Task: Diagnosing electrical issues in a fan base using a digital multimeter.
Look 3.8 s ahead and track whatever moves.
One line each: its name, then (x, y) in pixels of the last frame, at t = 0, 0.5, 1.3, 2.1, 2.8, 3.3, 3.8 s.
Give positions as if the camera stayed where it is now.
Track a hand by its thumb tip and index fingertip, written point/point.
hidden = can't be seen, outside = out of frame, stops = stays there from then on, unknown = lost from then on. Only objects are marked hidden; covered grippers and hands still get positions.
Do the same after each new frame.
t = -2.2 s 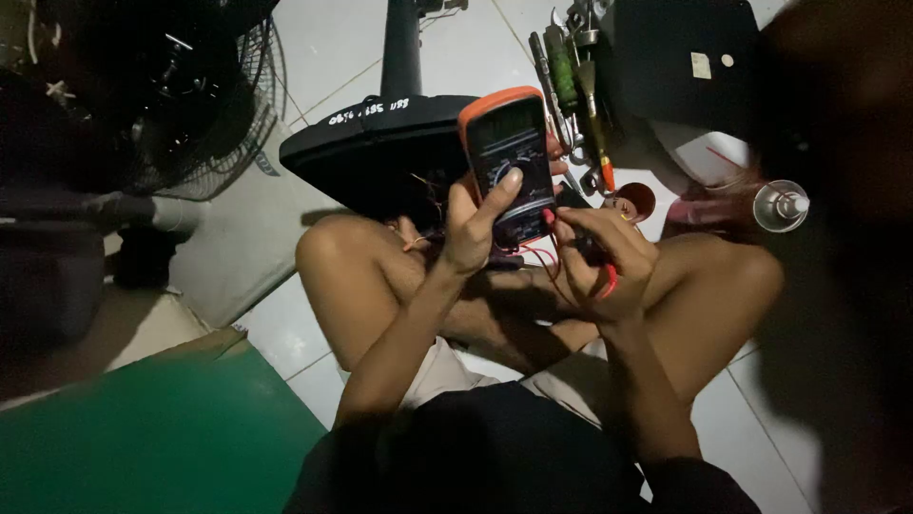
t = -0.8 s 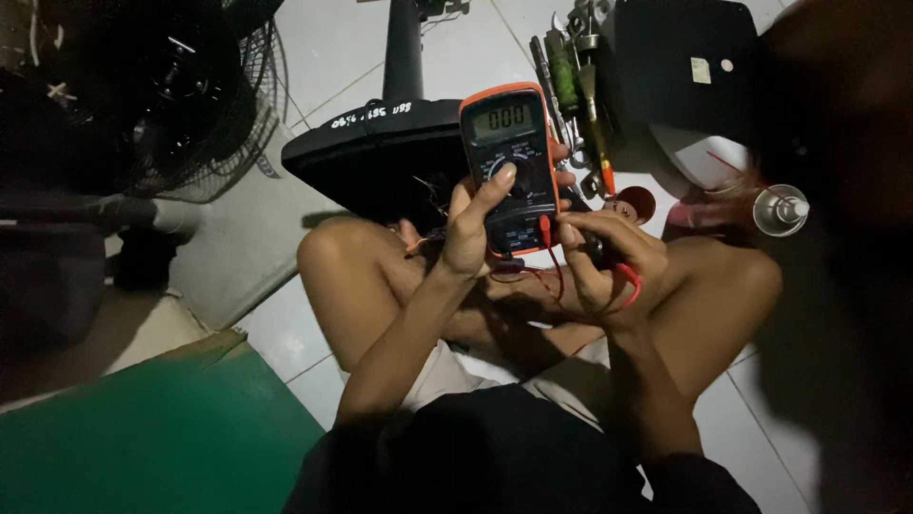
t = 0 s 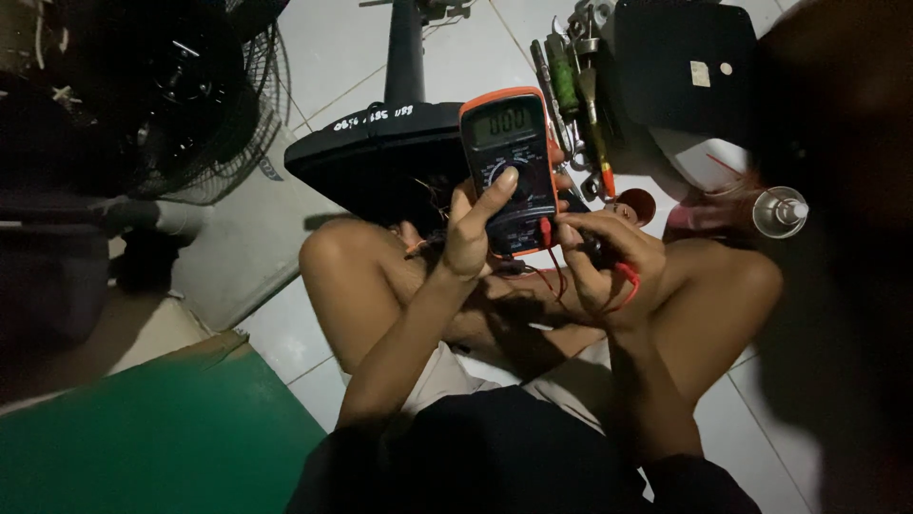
orange and black digital multimeter: (511, 173) (510, 170) (526, 110) (523, 130) (524, 144) (514, 140) (489, 112)
red and black test leads: (616, 273) (615, 272) (633, 212) (569, 216) (564, 221) (569, 223) (608, 218)
left hand: (516, 169)/(540, 148) (516, 168)/(542, 156) (529, 104)/(564, 90) (532, 155)/(530, 145) (534, 174)/(524, 150) (530, 167)/(517, 144) (493, 115)/(513, 90)
right hand: (562, 226)/(559, 218) (561, 223)/(557, 216) (575, 174)/(571, 168) (571, 180)/(569, 160) (568, 182)/(566, 167) (559, 173)/(558, 158) (578, 170)/(576, 161)

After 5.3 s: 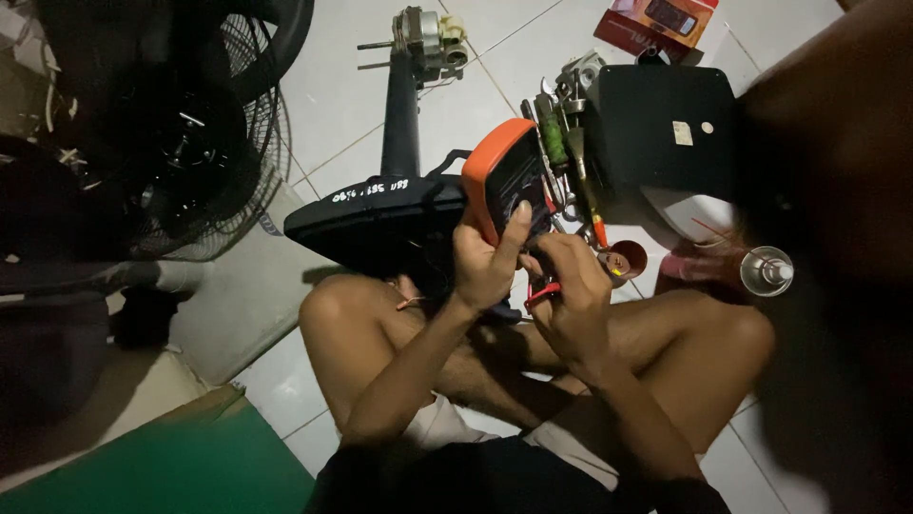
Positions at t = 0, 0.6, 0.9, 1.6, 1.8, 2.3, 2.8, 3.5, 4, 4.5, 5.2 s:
orange and black digital multimeter: (508, 187) (500, 192) (503, 192) (518, 209) (520, 210) (521, 212) (518, 215) (546, 226) (557, 230) (557, 229) (531, 214)
red and black test leads: (544, 291) (553, 294) (555, 298) (645, 277) (645, 276) (640, 272) (640, 274) (595, 292) (581, 300) (571, 294) (647, 271)
left hand: (526, 209)/(520, 199) (516, 222)/(504, 200) (524, 222)/(519, 207) (520, 208)/(547, 187) (529, 203)/(552, 191) (528, 209)/(558, 201) (532, 214)/(556, 203) (525, 231)/(546, 232) (547, 251)/(544, 245) (547, 255)/(535, 264) (541, 224)/(559, 201)
right hand: (527, 256)/(531, 245) (531, 248)/(531, 242) (536, 247)/(532, 243) (609, 236)/(598, 230) (606, 234)/(596, 229) (598, 237)/(594, 231) (588, 240)/(588, 233) (556, 251)/(568, 239) (559, 244)/(570, 246) (568, 239)/(566, 248) (619, 235)/(603, 196)

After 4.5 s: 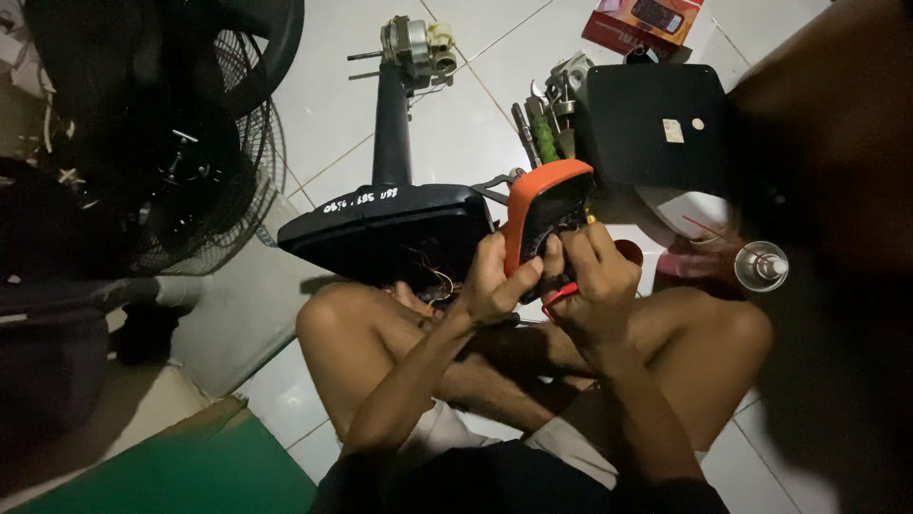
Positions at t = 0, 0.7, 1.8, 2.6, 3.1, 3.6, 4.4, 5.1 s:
orange and black digital multimeter: (546, 228) (517, 215) (510, 212) (513, 214) (518, 216) (526, 232) (509, 225) (528, 244)
red and black test leads: (562, 293) (636, 268) (607, 277) (608, 283) (633, 262) (629, 252) (625, 226) (611, 232)
left hand: (538, 255)/(527, 264) (526, 225)/(544, 201) (493, 252)/(537, 181) (494, 258)/(540, 181) (482, 252)/(539, 180) (499, 249)/(554, 194) (499, 243)/(539, 183) (518, 260)/(551, 226)
right hand: (557, 238)/(557, 248) (607, 232)/(590, 195) (565, 281)/(583, 261) (571, 274)/(586, 258) (597, 238)/(606, 222) (597, 223)/(608, 212) (591, 224)/(585, 203) (580, 226)/(599, 225)

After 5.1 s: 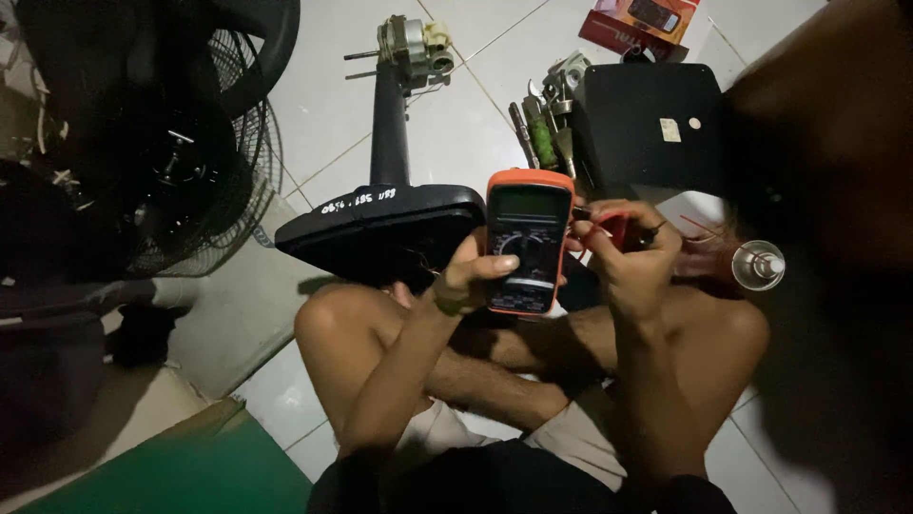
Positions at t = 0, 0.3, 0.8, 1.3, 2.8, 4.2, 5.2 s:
orange and black digital multimeter: (526, 243) (530, 244) (498, 225) (201, 226) (387, 139) (536, 212) (513, 190)
red and black test leads: (609, 230) (608, 231) (613, 225) (425, 219) (458, 287) (579, 284) (570, 283)
left hand: (517, 259)/(549, 225) (522, 261)/(559, 233) (490, 236)/(535, 201) (201, 274)/(231, 148) (341, 125)/(431, 51) (545, 237)/(569, 203) (505, 198)/(552, 157)
right hand: (578, 224)/(597, 223) (582, 220)/(595, 217) (617, 213)/(610, 206) (572, 252)/(576, 260) (437, 323)/(436, 329) (587, 181)/(575, 163) (625, 179)/(616, 164)

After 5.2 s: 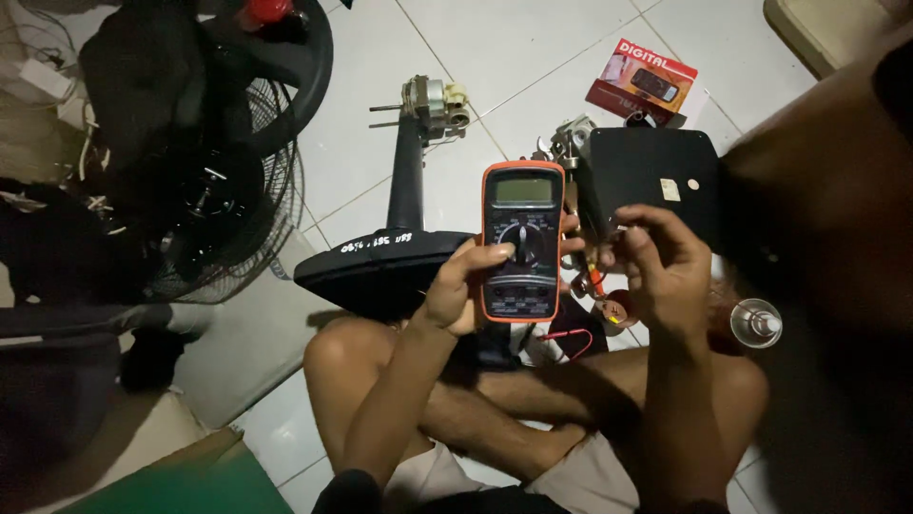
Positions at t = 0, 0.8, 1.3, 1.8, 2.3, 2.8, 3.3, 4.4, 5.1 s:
orange and black digital multimeter: (522, 241) (474, 261) (471, 317) (480, 321) (481, 307) (477, 277) (458, 223) (607, 225) (529, 224)
red and black test leads: (573, 331) (558, 342) (557, 351) (560, 349) (561, 348) (555, 348) (558, 349) (570, 341) (571, 342)
left hand: (516, 249)/(559, 213) (489, 295)/(460, 251) (536, 281)/(427, 308) (545, 294)/(438, 319) (450, 324)/(452, 306) (444, 267)/(453, 251) (501, 222)/(491, 194) (571, 245)/(557, 209) (468, 232)/(561, 226)
right hand: (627, 235)/(619, 221) (571, 261)/(564, 240) (566, 258)/(551, 250) (576, 250)/(565, 230) (567, 261)/(555, 240) (562, 262)/(549, 239) (580, 247)/(567, 230) (635, 222)/(621, 222) (594, 284)/(608, 267)

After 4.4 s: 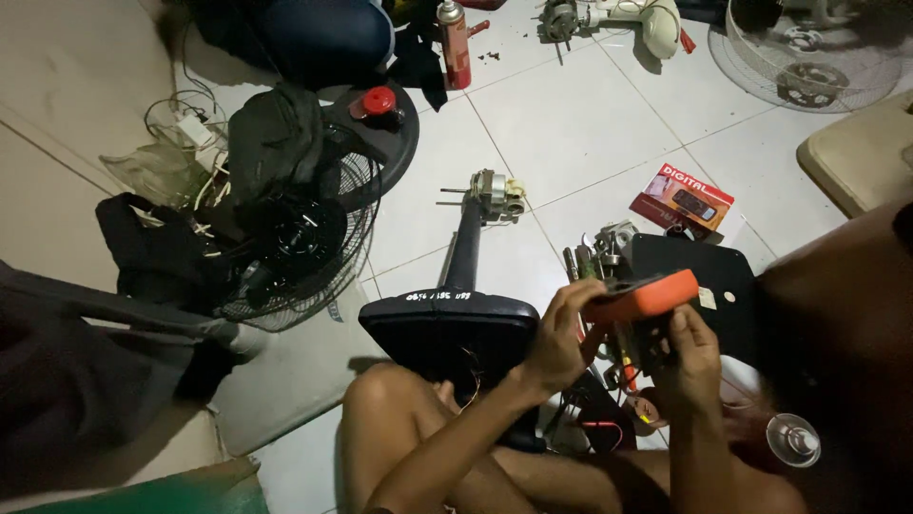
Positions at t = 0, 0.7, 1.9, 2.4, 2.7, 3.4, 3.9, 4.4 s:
orange and black digital multimeter: (645, 311) (578, 293) (585, 283) (602, 289) (598, 283) stops
red and black test leads: (599, 421) (603, 414) (604, 414) (590, 411) (582, 414) stops
left hand: (611, 321)/(602, 287) (525, 292)/(607, 298) (581, 310)/(584, 273) (613, 356)/(592, 286) (604, 338)/(589, 280) (595, 337)/(584, 280) (584, 339)/(579, 272) (581, 335)/(569, 270)
right hand: (670, 314)/(657, 313) (630, 362)/(644, 348) (627, 353)/(636, 346) (621, 357)/(622, 345) (612, 364)/(614, 346) (606, 365)/(606, 349) (594, 362)/(598, 350) (607, 359)/(611, 351)

